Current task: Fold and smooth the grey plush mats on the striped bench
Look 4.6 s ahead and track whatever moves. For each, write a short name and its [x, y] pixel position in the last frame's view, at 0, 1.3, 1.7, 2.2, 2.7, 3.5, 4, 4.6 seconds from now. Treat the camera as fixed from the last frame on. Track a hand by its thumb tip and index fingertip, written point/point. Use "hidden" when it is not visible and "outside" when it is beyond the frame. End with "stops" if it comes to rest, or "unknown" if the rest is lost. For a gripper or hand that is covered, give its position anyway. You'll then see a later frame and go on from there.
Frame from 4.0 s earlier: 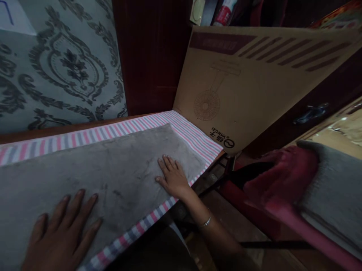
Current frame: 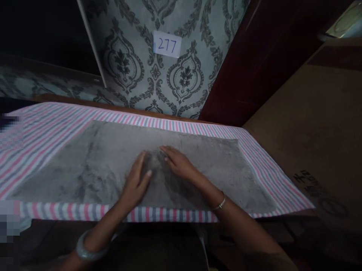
left hand: [150, 173]/[148, 155] [87, 172]/[75, 158] [124, 170]/[124, 154] [95, 168]/[78, 156] [111, 150]/[102, 140] [109, 134]/[101, 126] [111, 132]/[101, 126] [144, 140]/[139, 130]

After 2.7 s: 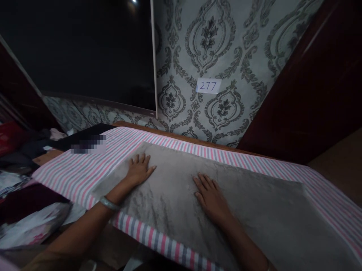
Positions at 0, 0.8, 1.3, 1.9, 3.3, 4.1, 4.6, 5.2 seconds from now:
left hand: [155, 167]/[150, 156] [155, 152]/[150, 144] [157, 151]/[150, 145] [181, 161]/[177, 152] [199, 183]/[201, 180] [195, 177]/[198, 174] [195, 177]/[196, 177] [195, 175]/[193, 177]
right hand: [197, 192]/[193, 179] [197, 192]/[193, 178] [197, 192]/[193, 178] [197, 190]/[193, 176] [222, 182]/[215, 176] [219, 183]/[213, 171] [209, 187]/[202, 179] [240, 174]/[240, 163]

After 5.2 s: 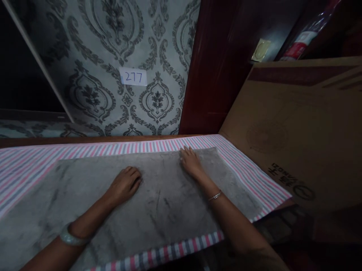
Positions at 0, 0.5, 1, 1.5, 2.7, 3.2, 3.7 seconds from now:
left hand: [141, 179]/[139, 182] [154, 172]/[153, 170] [176, 169]/[169, 158] [136, 171]/[130, 161] [93, 215]/[95, 193] unknown
right hand: [181, 159]/[179, 150] [178, 162]/[179, 154] [179, 163]/[179, 155] [179, 163]/[179, 155] [181, 165]/[180, 157] [180, 164]/[179, 156] [191, 155]/[190, 149]

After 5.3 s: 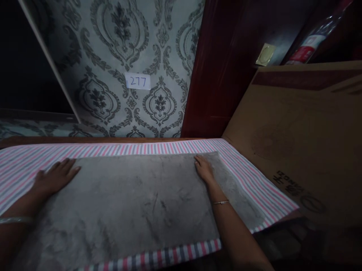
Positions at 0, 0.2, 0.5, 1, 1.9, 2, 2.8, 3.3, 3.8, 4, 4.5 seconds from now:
right hand: [196, 162]/[192, 157] [196, 162]/[193, 156] [196, 161]/[194, 154] [185, 164]/[190, 155] [178, 163]/[183, 154] [172, 167]/[175, 156] [198, 157]/[204, 150] [176, 166]/[174, 157] [193, 163]/[192, 155] stops

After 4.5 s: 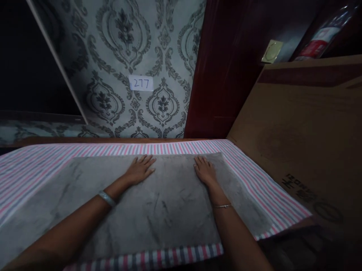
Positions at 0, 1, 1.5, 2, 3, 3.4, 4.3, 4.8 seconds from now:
grey plush mat: [144, 202] [144, 202] [144, 202] [139, 212] [176, 196] [179, 194] [174, 197] [175, 193]
left hand: [153, 169]/[155, 159] [36, 197]/[42, 188] unknown
right hand: [195, 165]/[195, 158] [196, 166]/[195, 160] [196, 166]/[195, 160] [195, 165]/[195, 159] [195, 164]/[194, 157] [196, 164]/[195, 157] [200, 215]/[201, 219] [200, 230]/[204, 234]

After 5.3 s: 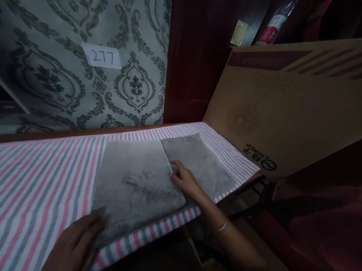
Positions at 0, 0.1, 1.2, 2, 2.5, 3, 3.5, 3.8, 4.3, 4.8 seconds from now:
left hand: [92, 242]/[106, 223] [93, 243]/[107, 226] [146, 194]/[152, 176] [150, 208]/[152, 181] [149, 209]/[153, 185] [145, 197]/[146, 177] [160, 165]/[160, 153] [159, 154]/[159, 145] [158, 150]/[155, 141] [166, 156]/[162, 145]
right hand: [170, 176]/[169, 164] [166, 168]/[165, 156] [163, 148]/[161, 138] [164, 157]/[165, 150] [166, 166]/[164, 157] [160, 200]/[157, 182] [159, 201]/[156, 182] [157, 200]/[154, 181] [168, 206]/[163, 187] [162, 209]/[159, 187]

